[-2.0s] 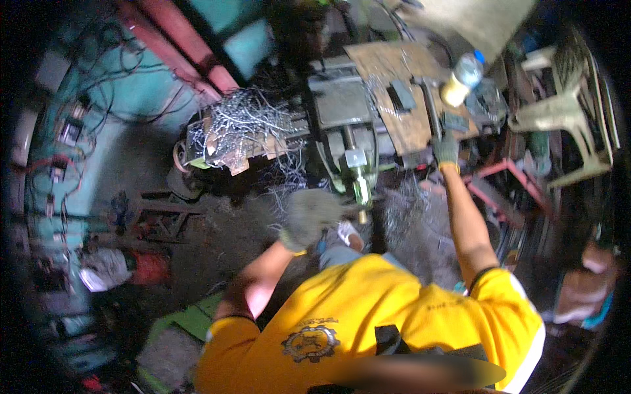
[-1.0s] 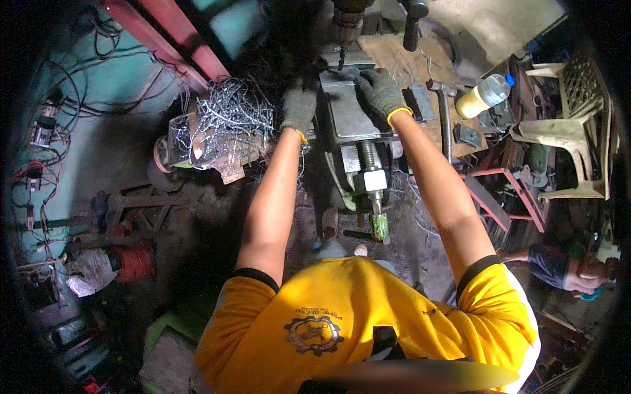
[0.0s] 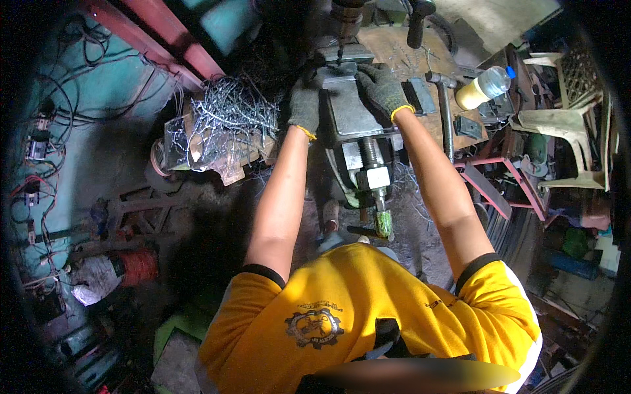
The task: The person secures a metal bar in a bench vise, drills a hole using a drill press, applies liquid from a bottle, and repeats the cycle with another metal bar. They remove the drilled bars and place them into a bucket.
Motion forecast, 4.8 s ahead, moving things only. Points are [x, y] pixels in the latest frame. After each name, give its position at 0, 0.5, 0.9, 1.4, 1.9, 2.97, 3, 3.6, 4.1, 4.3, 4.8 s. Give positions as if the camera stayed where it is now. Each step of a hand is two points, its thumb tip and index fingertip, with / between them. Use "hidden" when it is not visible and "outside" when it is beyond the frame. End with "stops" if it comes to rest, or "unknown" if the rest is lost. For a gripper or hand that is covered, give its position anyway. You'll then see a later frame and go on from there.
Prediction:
metal-handled hammer: [446, 111] [446, 111] [446, 111] [446, 111] [441, 108] hidden hidden [410, 204] [423, 217] [436, 204] [417, 191]
steel vise crank handle: [364, 231] [364, 231] [364, 226] [451, 271] [400, 231] [450, 283] [450, 283] [450, 283] [417, 216] [407, 211] [419, 220]
left hand: [317, 84]/[321, 74] [319, 84]/[318, 71] [335, 200]/[335, 206] [424, 230]/[420, 216] [447, 217]/[439, 209] [549, 281]/[587, 261] [558, 300]/[599, 290] [411, 218]/[399, 213] [363, 180]/[359, 178] [376, 195]/[364, 185] [549, 253]/[568, 252]
right hand: [358, 75]/[361, 66] [357, 75]/[359, 70] [435, 126]/[439, 116] [454, 171]/[457, 163] [426, 137]/[429, 143] [455, 242]/[469, 210] [453, 243]/[466, 210] [390, 245]/[387, 238] [409, 248]/[408, 243] [418, 245]/[419, 235] [455, 252]/[461, 212]

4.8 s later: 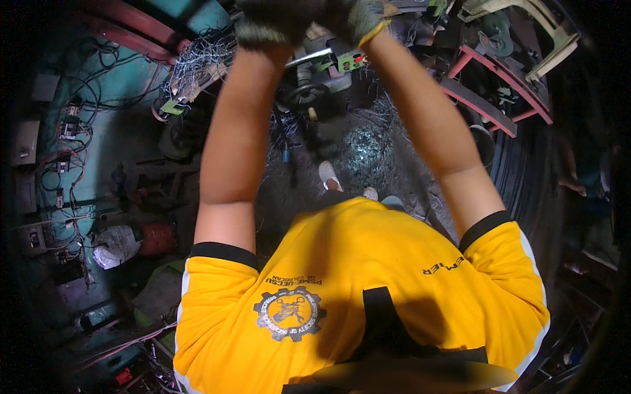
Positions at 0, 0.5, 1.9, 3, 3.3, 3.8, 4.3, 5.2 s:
metal-handled hammer: [317, 58] [307, 61] [334, 9] stops
left hand: outside [329, 81]/[314, 69] [285, 72]/[283, 67] [282, 75]/[278, 71] [277, 75]/[276, 70] [277, 77]/[274, 69] [278, 72]/[276, 68] [281, 73]/[280, 69]
right hand: [291, 41]/[294, 21] [312, 125]/[312, 118] unknown

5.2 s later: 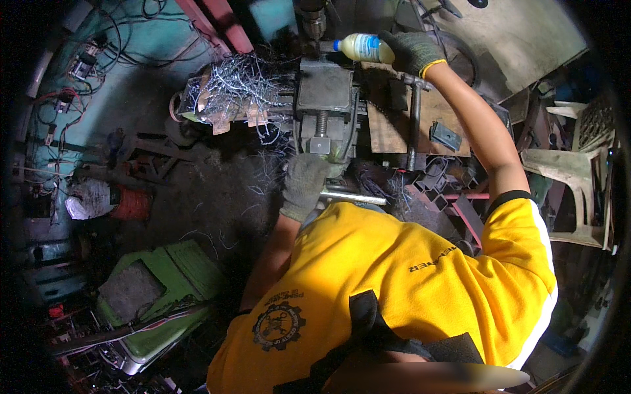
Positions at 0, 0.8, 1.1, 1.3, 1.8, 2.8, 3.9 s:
plastic bottle with blue cap: [366, 48] [364, 54] [361, 53] [364, 53] [379, 60] [456, 89] [460, 93]
left hand: [326, 175]/[327, 167] [325, 173]/[324, 165] [326, 173]/[325, 166] [327, 173]/[326, 165] [324, 174]/[324, 166] [346, 173]/[342, 166] [349, 175]/[343, 170]
right hand: [395, 59]/[382, 35] [390, 60]/[376, 40] [390, 59]/[374, 39] [392, 59]/[374, 37] [389, 86]/[398, 56] [439, 101]/[458, 95] [346, 203]/[344, 191]

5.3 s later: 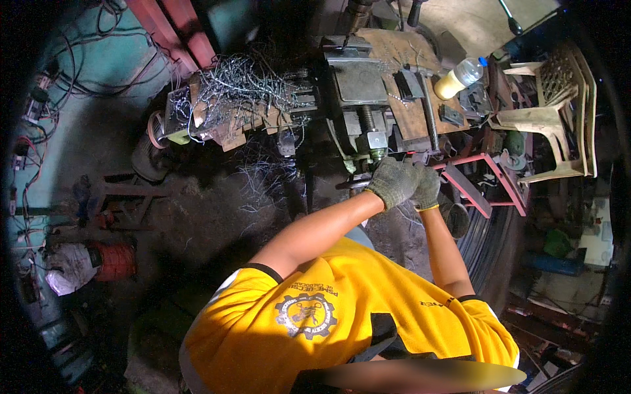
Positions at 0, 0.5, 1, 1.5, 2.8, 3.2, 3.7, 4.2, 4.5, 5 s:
steel vise crank handle: [383, 164] [374, 162] [364, 166] stops

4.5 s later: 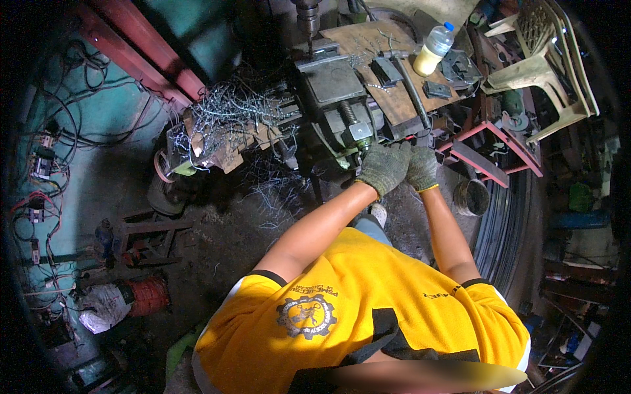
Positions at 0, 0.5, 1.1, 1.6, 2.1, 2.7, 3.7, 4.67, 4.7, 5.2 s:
drilled flat metal bar: [437, 90] [437, 90] [437, 90] [437, 90] [437, 90] [437, 90] [437, 90] [416, 97] stops
steel vise crank handle: [360, 161] [360, 161] [360, 161] [360, 160] hidden hidden hidden [384, 178] stops
left hand: [404, 156]/[403, 152] [404, 156]/[401, 154] [404, 157]/[402, 152] [403, 156]/[401, 153] [400, 157]/[400, 151] [397, 158]/[397, 147] [376, 155]/[371, 144] [383, 152]/[374, 146] [384, 152]/[374, 146] [382, 158]/[370, 151]
right hand: [398, 159]/[402, 156] [397, 159]/[403, 155] [399, 159]/[404, 157] [398, 160]/[403, 156] [397, 163]/[401, 158] [397, 166]/[397, 163] [374, 186]/[367, 181] [425, 104]/[417, 87] stops

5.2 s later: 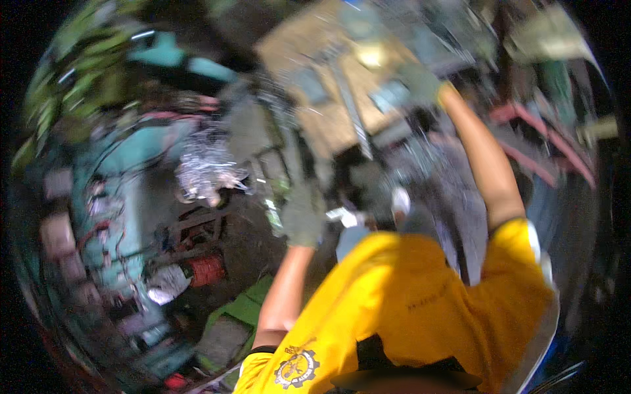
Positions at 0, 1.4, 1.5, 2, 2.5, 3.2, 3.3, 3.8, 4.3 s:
drilled flat metal bar: [390, 96] [361, 116] stops
drill press feed lever with black knob: hidden [160, 1] [157, 0] outside outside hidden hidden hidden hidden
left hand: [319, 194]/[310, 186] [318, 180]/[318, 173] [253, 147]/[231, 126] [139, 32]/[135, 42] [122, 47]/[109, 39] [132, 59]/[113, 54] [132, 58]/[115, 51] [89, 42]/[87, 23] unknown
right hand: [402, 105]/[384, 80] [162, 15]/outside [161, 13]/outside [161, 6]/outside [166, 2]/outside outside outside stops

